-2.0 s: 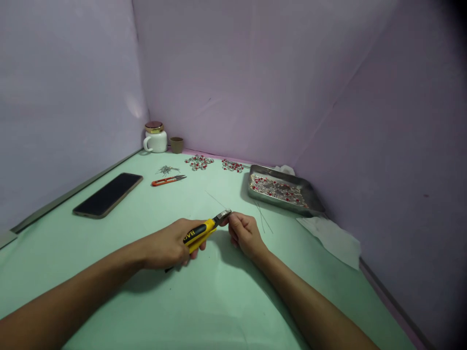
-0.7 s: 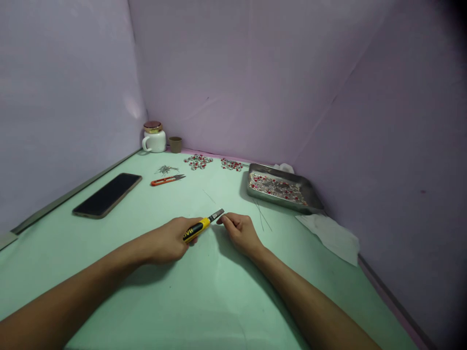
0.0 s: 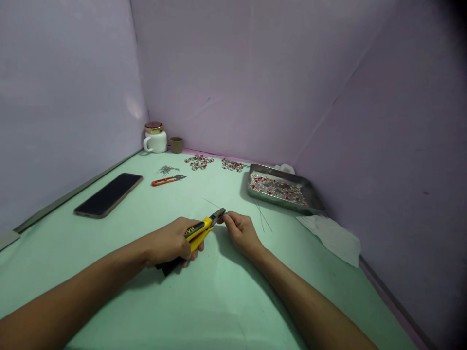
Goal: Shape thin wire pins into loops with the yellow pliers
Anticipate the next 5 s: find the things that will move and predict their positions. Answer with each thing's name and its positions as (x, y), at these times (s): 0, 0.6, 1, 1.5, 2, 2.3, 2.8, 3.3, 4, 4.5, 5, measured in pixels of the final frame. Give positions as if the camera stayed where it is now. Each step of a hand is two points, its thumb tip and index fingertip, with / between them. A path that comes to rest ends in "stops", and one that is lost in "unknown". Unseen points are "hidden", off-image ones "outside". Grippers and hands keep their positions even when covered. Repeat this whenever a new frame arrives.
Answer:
left hand: (189, 256)/(202, 247) (181, 242)/(202, 212) (188, 254)/(201, 245) (191, 254)/(202, 245) (188, 251)/(204, 241) (186, 256)/(202, 247) (183, 246)/(205, 221) (189, 253)/(197, 246) (187, 254)/(201, 243) (185, 250)/(202, 238) (184, 250)/(200, 239)

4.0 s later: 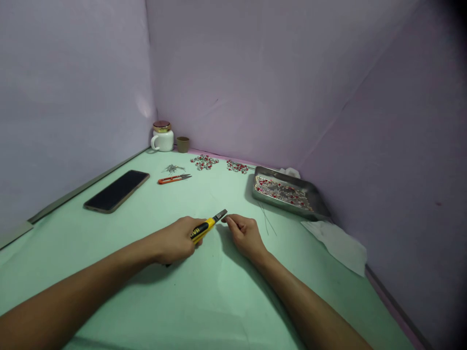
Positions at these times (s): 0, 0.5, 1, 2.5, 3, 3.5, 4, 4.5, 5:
left hand: (193, 252)/(207, 242) (190, 248)/(207, 237) (190, 248)/(205, 238) (199, 252)/(207, 244) (194, 250)/(204, 245) (191, 247)/(210, 230) (194, 248)/(210, 240) (193, 248)/(210, 235) (194, 250)/(209, 239)

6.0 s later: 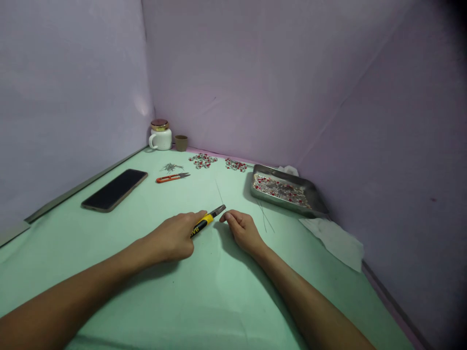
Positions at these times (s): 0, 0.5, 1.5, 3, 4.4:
left hand: (191, 241)/(209, 224) (194, 245)/(210, 234) (194, 246)/(216, 228) (189, 240)/(196, 235) (189, 244)/(199, 238)

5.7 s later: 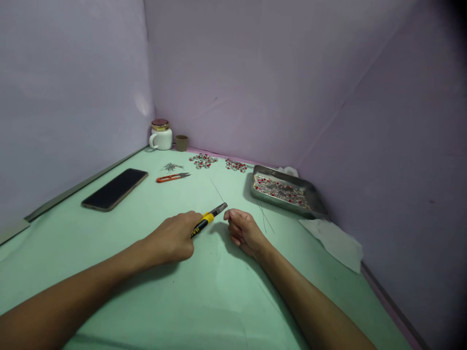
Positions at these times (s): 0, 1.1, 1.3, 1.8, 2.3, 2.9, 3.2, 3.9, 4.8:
yellow and black pliers: (203, 223) (202, 222) (202, 226) (202, 218) (202, 219) (203, 218) (201, 217) (193, 209) (201, 221)
left hand: (188, 242)/(201, 235) (189, 243)/(199, 236) (193, 248)/(204, 237) (185, 236)/(198, 228) (192, 244)/(201, 234) (189, 243)/(200, 234) (185, 236)/(196, 228) (190, 231)/(194, 222) (184, 238)/(196, 232)
right hand: (231, 211)/(226, 220) (230, 211)/(225, 219) (230, 212)/(225, 221) (227, 212)/(222, 220) (230, 211)/(225, 223) (229, 212)/(229, 229) (229, 209)/(227, 227) (254, 197)/(227, 202) (226, 215)/(228, 217)

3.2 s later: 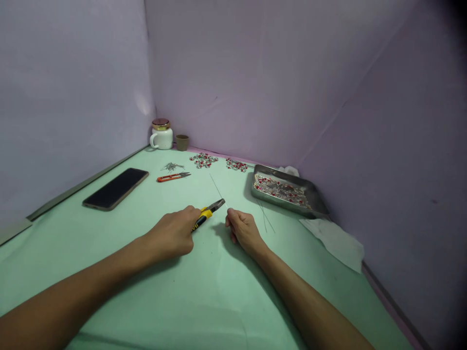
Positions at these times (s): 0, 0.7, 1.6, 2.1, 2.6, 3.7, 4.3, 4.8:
yellow and black pliers: (202, 217) (193, 209) (202, 220) stops
left hand: (186, 235)/(197, 227) (190, 231)/(195, 222) (185, 238)/(197, 231) (190, 243)/(197, 237) (189, 242)/(198, 235) (192, 245)/(200, 237) (185, 236)/(197, 230) (193, 242)/(201, 234)
right hand: (229, 209)/(228, 227) (254, 196)/(228, 201) (227, 214)/(229, 217) (227, 215)/(229, 218) stops

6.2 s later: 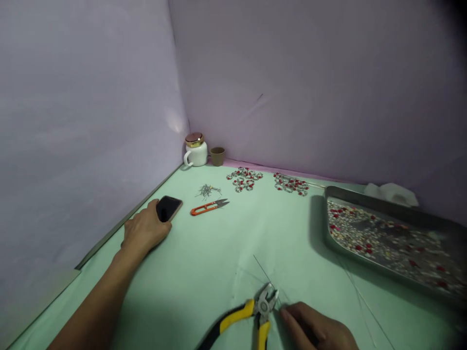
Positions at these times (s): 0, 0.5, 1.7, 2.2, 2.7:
yellow and black pliers: (248, 321) (252, 314) (246, 320) (252, 315) (264, 315)
left hand: (165, 220)/(160, 203) outside/(243, 313) (167, 220)/(158, 205) (250, 326)/(249, 317) outside/(264, 327)

